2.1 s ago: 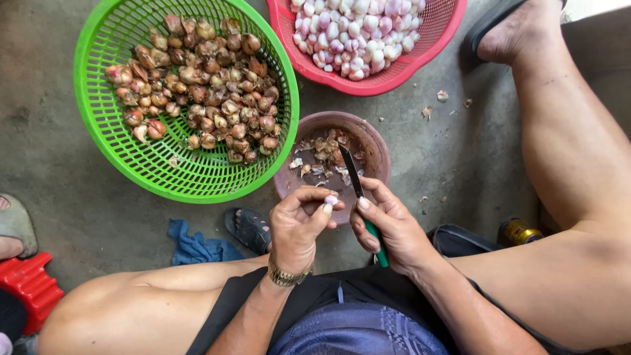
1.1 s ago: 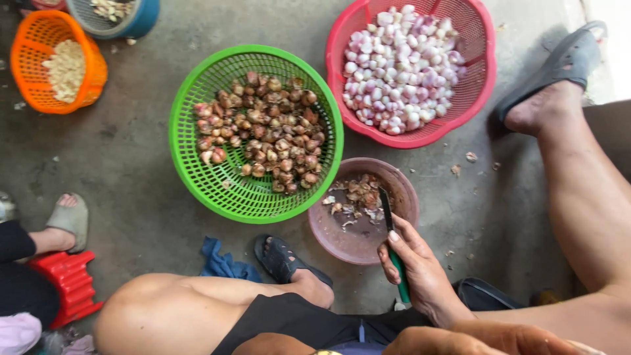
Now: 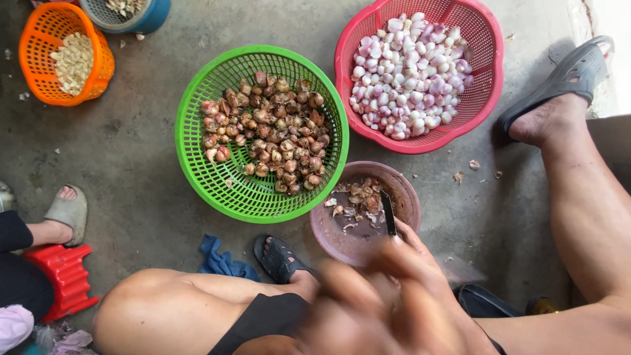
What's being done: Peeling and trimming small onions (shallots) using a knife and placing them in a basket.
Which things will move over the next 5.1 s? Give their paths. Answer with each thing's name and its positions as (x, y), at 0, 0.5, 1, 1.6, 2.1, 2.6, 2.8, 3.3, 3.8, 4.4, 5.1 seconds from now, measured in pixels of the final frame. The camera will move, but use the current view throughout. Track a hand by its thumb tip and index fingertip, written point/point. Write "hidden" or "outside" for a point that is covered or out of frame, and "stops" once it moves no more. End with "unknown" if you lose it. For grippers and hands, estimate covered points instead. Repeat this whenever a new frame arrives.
green-handled knife: (388, 215) (398, 221) hidden hidden (415, 248) (374, 243) (375, 240) (371, 243) (371, 241) (371, 234) (375, 234)
plump purple-tinged shallot: hidden hidden hidden hidden (287, 160) (347, 219) (349, 223) (349, 219) (354, 220) (358, 225) (358, 225)
left hand: (216, 325)/(276, 219) (216, 148)/(217, 137) (295, 162)/(289, 156) (298, 168)/(291, 163) (296, 165)/(290, 153) (344, 236)/(343, 206) (347, 236)/(348, 214) (348, 232)/(347, 210) (352, 235)/(348, 215) (366, 234)/(359, 222) (360, 230)/(355, 216)
right hand: (398, 244)/(386, 220) (379, 251)/(388, 207) (534, 45)/(500, 58) (584, 55)/(516, 67) (476, 119)/(465, 100) (378, 247)/(363, 212) (382, 243)/(363, 222) (374, 253)/(362, 217) (373, 256)/(363, 216) (378, 241)/(366, 227) (377, 236)/(365, 222)

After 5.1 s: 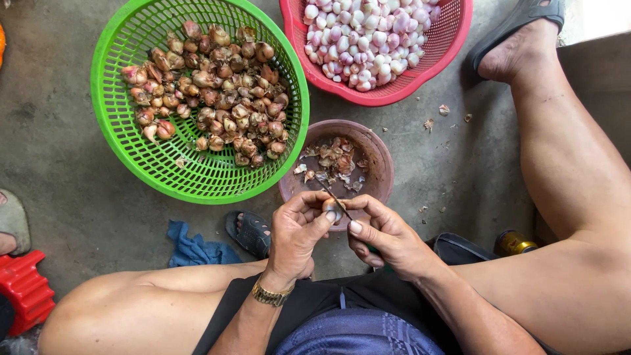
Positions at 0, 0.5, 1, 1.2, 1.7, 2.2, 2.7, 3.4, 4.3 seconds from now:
green-handled knife: (351, 219) (355, 217) (354, 218) (356, 214) (356, 208) (355, 218) (355, 216) (363, 199) (360, 205)
plump purple-tinged shallot: (331, 209) (322, 198) (325, 200) (326, 199) (333, 207) (329, 202) (333, 206) (326, 200) (327, 196)
left hand: (334, 214)/(327, 198) (326, 208)/(317, 187) (322, 205)/(318, 191) (325, 205)/(320, 190) (328, 210)/(328, 194) (321, 205)/(321, 191) (326, 207)/(326, 192) (325, 209)/(326, 186) (318, 199)/(324, 184)
right hand: (354, 222)/(339, 207) (357, 219)/(340, 185) (361, 219)/(338, 189) (362, 217)/(339, 188) (363, 209)/(344, 185) (360, 221)/(338, 191) (359, 222)/(338, 188) (367, 202)/(354, 177) (358, 203)/(349, 163)

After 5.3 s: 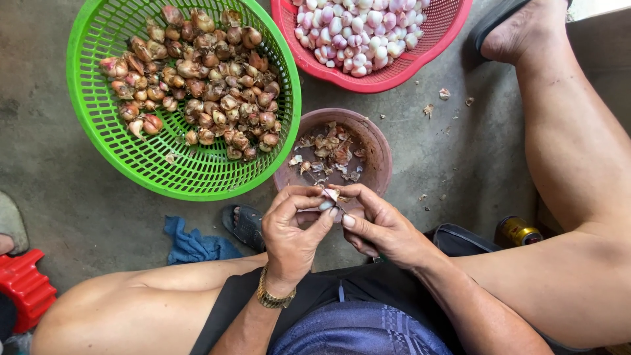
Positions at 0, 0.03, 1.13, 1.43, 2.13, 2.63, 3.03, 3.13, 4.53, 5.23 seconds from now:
green-handled knife: (344, 211) (345, 212) (341, 207) (359, 197) (359, 194) (391, 183) (370, 198) (369, 196) (331, 223) (336, 215)
plump purple-tinged shallot: (328, 202) (327, 202) (326, 208) (330, 199) (334, 191) hidden hidden hidden hidden hidden
left hand: (338, 210)/(327, 202) (338, 209)/(327, 201) (335, 208)/(327, 202) (337, 207)/(327, 200) (321, 184)/(330, 183) (275, 66)/(270, 51) (275, 126)/(275, 112) (272, 127)/(267, 113) (314, 209)/(307, 186) (328, 214)/(315, 201)
right hand: (349, 217)/(331, 191) (350, 215)/(331, 192) (349, 220)/(334, 195) (359, 200)/(351, 179) (359, 205)/(360, 168) (382, 185)/(364, 192) (345, 211)/(350, 206) (349, 205)/(354, 214) (338, 240)/(320, 196) (340, 227)/(322, 197)

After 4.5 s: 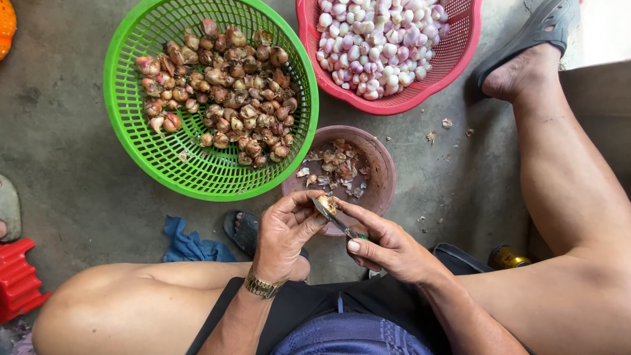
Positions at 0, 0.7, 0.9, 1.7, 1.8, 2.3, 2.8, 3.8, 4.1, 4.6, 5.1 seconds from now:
green-handled knife: (344, 229) (349, 221) (350, 223) (358, 219) (361, 216) (363, 213) (367, 207) (398, 205) (369, 210) (362, 219) (355, 228)
round yellowish shallot: (326, 205) (334, 206) (333, 204) (339, 211) (340, 211) (340, 209) (338, 209) (328, 147) stops
small reddish shallot: hidden hidden hidden hidden hidden hidden hidden hidden hidden (317, 181) (330, 207)
left hand: (329, 213)/(322, 192) (340, 220)/(328, 207) (337, 217)/(327, 205) (340, 220)/(335, 202) (338, 218)/(336, 199) (341, 214)/(341, 195) (342, 218)/(340, 196) (278, 134)/(277, 125) (281, 128)/(284, 124) (318, 185)/(318, 163) (330, 213)/(326, 196)
right hand: (350, 245)/(334, 202) (352, 233)/(336, 204) (354, 235)/(339, 205) (363, 221)/(353, 207) (368, 221)/(357, 207) (370, 218)/(359, 202) (368, 208)/(360, 174) (376, 209)/(364, 207) (361, 218)/(363, 178) (367, 219)/(348, 191) (358, 230)/(337, 191)

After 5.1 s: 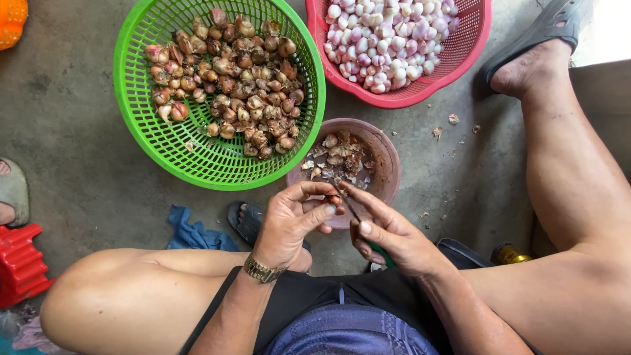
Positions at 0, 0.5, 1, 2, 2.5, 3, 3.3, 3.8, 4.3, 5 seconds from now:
green-handled knife: (358, 221) (351, 218) (352, 216) (362, 212) (365, 213) (356, 215) (359, 214) (367, 210) (358, 211) (361, 213)
left hand: (333, 206)/(329, 188) (336, 203)/(328, 193) (342, 206)/(331, 195) (342, 202)/(339, 190) (330, 194)/(326, 187) (344, 204)/(334, 195) (348, 208)/(343, 201) (335, 199)/(330, 186) (351, 208)/(341, 197) (344, 206)/(337, 190)
right hand: (361, 222)/(340, 183) (356, 231)/(342, 188) (356, 230)/(342, 189) (361, 217)/(353, 193) (362, 218)/(350, 177) (358, 228)/(343, 193) (359, 218)/(349, 200) (364, 215)/(351, 177) (359, 219)/(345, 195) (361, 222)/(345, 184)

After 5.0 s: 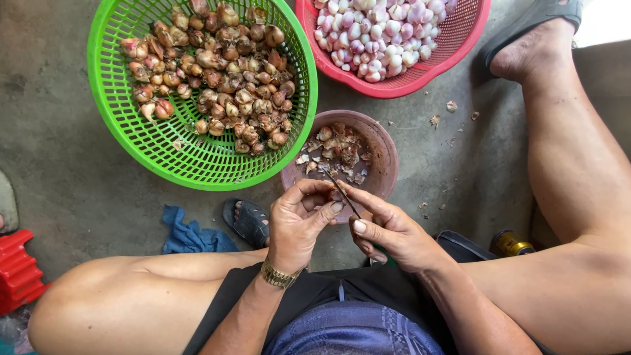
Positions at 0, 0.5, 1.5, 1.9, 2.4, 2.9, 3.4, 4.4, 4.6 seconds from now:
green-handled knife: (357, 214) (365, 207) (362, 203) (359, 216) (357, 217) (365, 211) (369, 196) (363, 196) (358, 195)
left hand: (339, 207)/(332, 189) (340, 203)/(335, 185) (339, 203)/(336, 190) (343, 208)/(333, 194) (342, 206)/(330, 195) (341, 204)/(335, 189) (326, 197)/(329, 184) (267, 117)/(270, 112) (265, 119)/(263, 109)
right hand: (357, 223)/(340, 184) (364, 213)/(351, 176) (365, 210)/(351, 180) (360, 225)/(342, 189) (358, 227)/(340, 189) (363, 219)/(348, 173) (370, 199)/(359, 161) (359, 202)/(355, 183) (357, 205)/(347, 175)

